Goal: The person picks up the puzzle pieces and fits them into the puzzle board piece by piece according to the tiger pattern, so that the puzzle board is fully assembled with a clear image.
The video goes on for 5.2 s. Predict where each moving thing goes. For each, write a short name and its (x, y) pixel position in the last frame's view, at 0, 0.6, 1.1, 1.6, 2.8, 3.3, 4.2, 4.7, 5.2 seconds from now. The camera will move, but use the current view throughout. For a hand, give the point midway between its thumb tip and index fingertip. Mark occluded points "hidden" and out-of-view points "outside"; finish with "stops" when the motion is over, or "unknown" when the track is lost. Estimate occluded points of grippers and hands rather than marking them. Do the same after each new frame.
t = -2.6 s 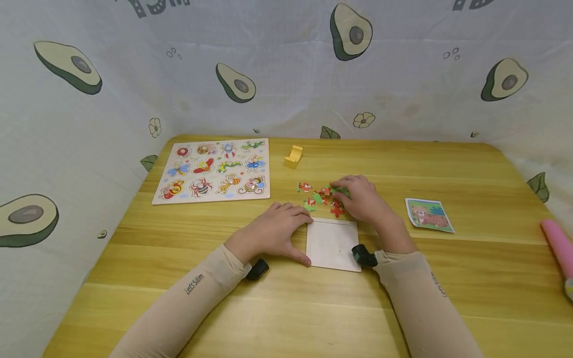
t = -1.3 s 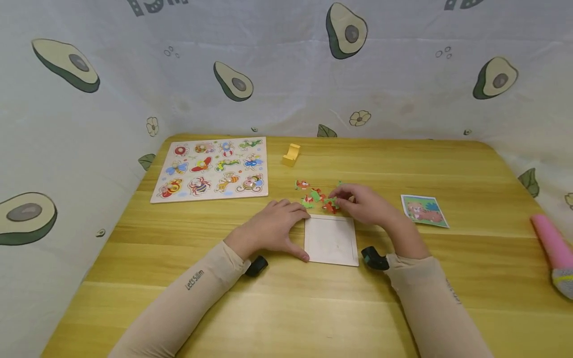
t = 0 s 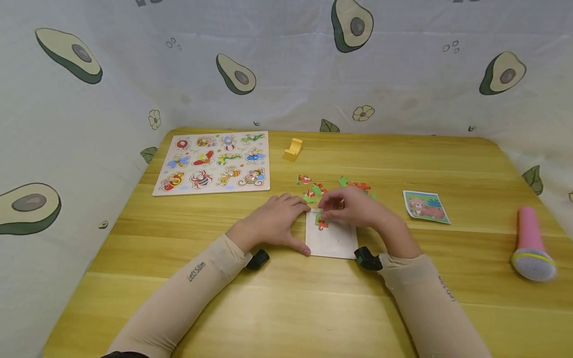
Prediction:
right hand: (333, 217) (332, 224) (329, 222) (328, 222) (331, 222) (335, 217) (330, 199) (330, 198) (341, 199)

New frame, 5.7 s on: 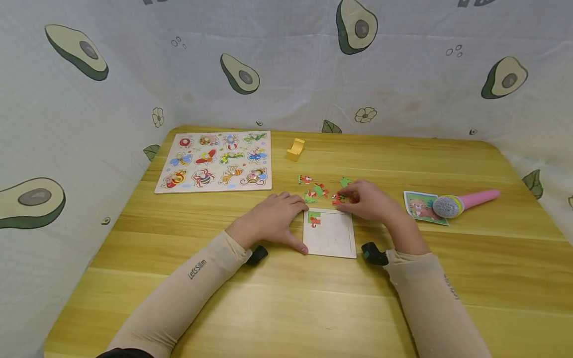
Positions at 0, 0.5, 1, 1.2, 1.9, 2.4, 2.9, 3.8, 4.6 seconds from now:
right hand: (349, 203) (351, 203) (352, 201) (350, 201) (369, 196) (365, 187) (359, 183) (355, 179) (359, 176)

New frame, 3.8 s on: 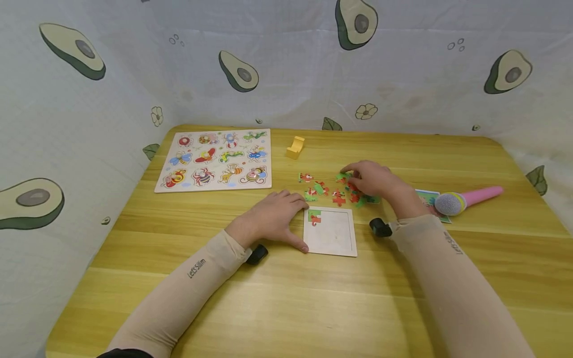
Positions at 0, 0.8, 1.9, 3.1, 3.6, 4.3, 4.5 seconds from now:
mostly green edge puzzle piece: (345, 178) (348, 173) (350, 178) (328, 216) stops
right hand: (356, 176) (359, 174) (362, 178) (340, 219) (332, 221) stops

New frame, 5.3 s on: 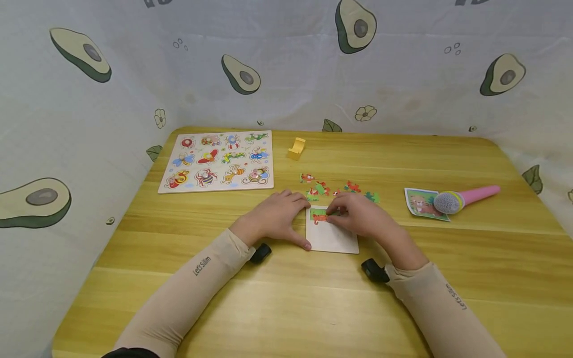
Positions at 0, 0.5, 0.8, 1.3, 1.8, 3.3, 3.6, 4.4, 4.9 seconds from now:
right hand: (338, 220) (341, 220) (362, 206) (386, 201) (374, 199) (355, 201) (356, 202) (344, 195) (327, 183)

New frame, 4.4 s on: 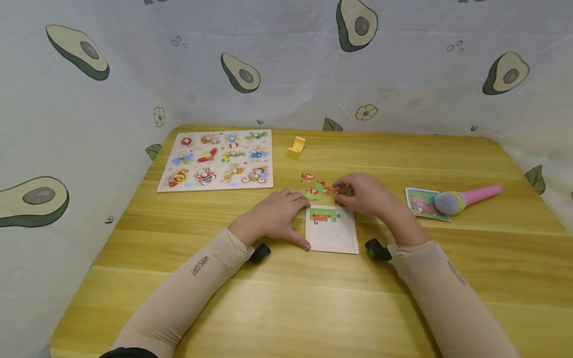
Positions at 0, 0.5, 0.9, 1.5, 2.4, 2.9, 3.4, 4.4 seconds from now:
tiger face puzzle piece: (307, 177) (307, 177) (308, 177) (313, 176) (329, 212) (318, 226) stops
right hand: (344, 194) (327, 182) (318, 178) (325, 177) (343, 214) (331, 229) stops

